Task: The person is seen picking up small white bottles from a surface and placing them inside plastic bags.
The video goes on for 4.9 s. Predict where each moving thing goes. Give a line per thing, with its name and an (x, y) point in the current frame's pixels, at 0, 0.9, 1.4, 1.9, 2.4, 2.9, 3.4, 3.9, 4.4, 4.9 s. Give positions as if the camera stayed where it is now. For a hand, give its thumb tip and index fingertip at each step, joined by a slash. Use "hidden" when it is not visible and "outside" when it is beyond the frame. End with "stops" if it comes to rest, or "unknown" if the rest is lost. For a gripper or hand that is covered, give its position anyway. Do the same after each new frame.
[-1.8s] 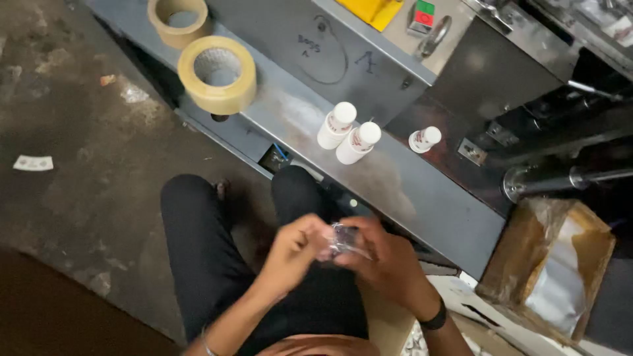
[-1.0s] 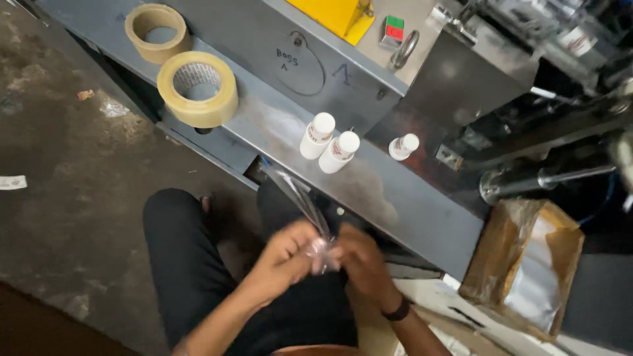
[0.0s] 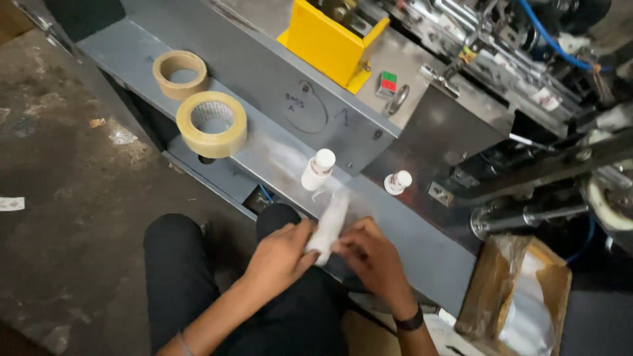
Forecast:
clear plastic bag: (329, 223) (304, 299) hidden hidden hidden hidden hidden hidden hidden hidden
stack of white paper cups: (325, 235) (308, 295) hidden hidden hidden hidden hidden hidden hidden hidden
stack of white paper cups: hidden hidden outside (547, 194) (379, 218) (381, 194) (337, 187) stops
short stack of white paper cups: hidden hidden hidden hidden hidden (307, 229) (297, 237) (296, 238) (328, 258) (414, 171)
left hand: (315, 256)/(316, 233) (306, 265)/(308, 259) (326, 313)/(329, 308) (325, 259)/(319, 255) (322, 232)/(317, 220) (309, 230)/(303, 223) (294, 235)/(289, 230) (290, 235)/(289, 228) (291, 231)/(316, 219) (326, 244)/(329, 239)
right hand: (342, 247)/(344, 239) (383, 255)/(377, 235) outside (602, 173)/outside (363, 233)/(382, 194) (341, 210)/(360, 182) (322, 194)/(341, 165) (337, 206)/(358, 181) (320, 266)/(327, 234) (404, 172)/(427, 158)

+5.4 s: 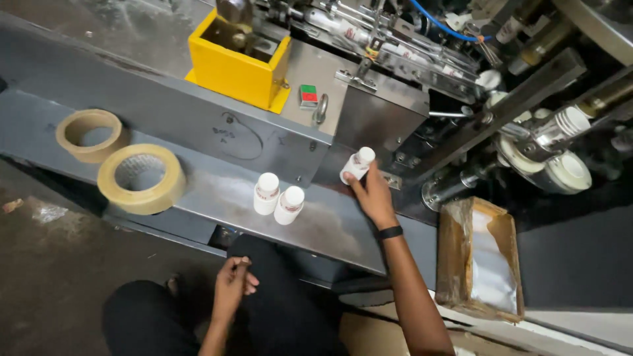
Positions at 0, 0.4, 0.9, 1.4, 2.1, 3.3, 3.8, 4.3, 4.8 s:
right hand: (349, 173)/(366, 158) (461, 197)/(480, 183) (470, 224)/(473, 221) (465, 226)/(469, 220) (472, 211)/(475, 218) (457, 213)/(465, 215) stops

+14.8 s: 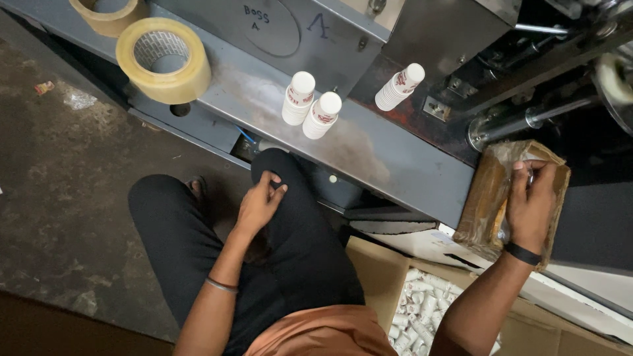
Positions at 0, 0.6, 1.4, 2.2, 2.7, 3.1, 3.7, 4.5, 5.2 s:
clear plastic bag: hidden hidden hidden hidden hidden hidden hidden (593, 193) (292, 205)
left hand: (285, 188)/(276, 180) (285, 188)/(276, 180) (285, 190)/(276, 182) (285, 190)/(276, 182) (285, 190)/(276, 182) (284, 191)/(275, 182) (284, 191)/(275, 183) (282, 194)/(269, 191) (267, 206)/(266, 213)
right hand: (519, 163)/(527, 168) (519, 163)/(527, 169) (521, 166)/(529, 172) (519, 167)/(527, 172) (519, 167)/(528, 171) (518, 166)/(526, 173) (519, 167)/(527, 173) (602, 185)/(600, 189) (308, 238)/(302, 221)

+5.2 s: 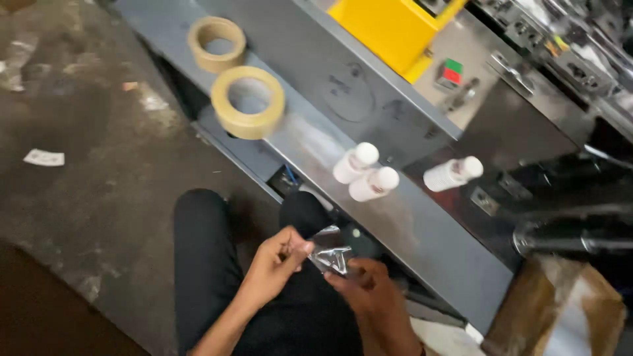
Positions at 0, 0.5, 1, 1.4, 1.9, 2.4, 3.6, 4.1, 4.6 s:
stack of white paper cups: (374, 184) (374, 184) (374, 184) (374, 184) (374, 184) (384, 185) (286, 265) hidden hidden
clear plastic bag: (331, 252) (315, 263) (306, 254) (314, 257) (332, 284) (363, 156) (288, 267) hidden hidden
left hand: (309, 248)/(305, 254) (299, 246)/(299, 233) (303, 253)/(302, 256) (317, 264)/(314, 253) (325, 281)/(321, 279) (361, 220)/(377, 206) (268, 243)/(273, 232) (366, 320)/(368, 306) (365, 279)/(362, 268)
right hand: (338, 289)/(337, 271) (331, 296)/(328, 293) (320, 296)/(326, 274) (333, 278)/(331, 278) (330, 294)/(337, 287) (401, 199)/(400, 190) (537, 255)/(566, 234) outside unknown

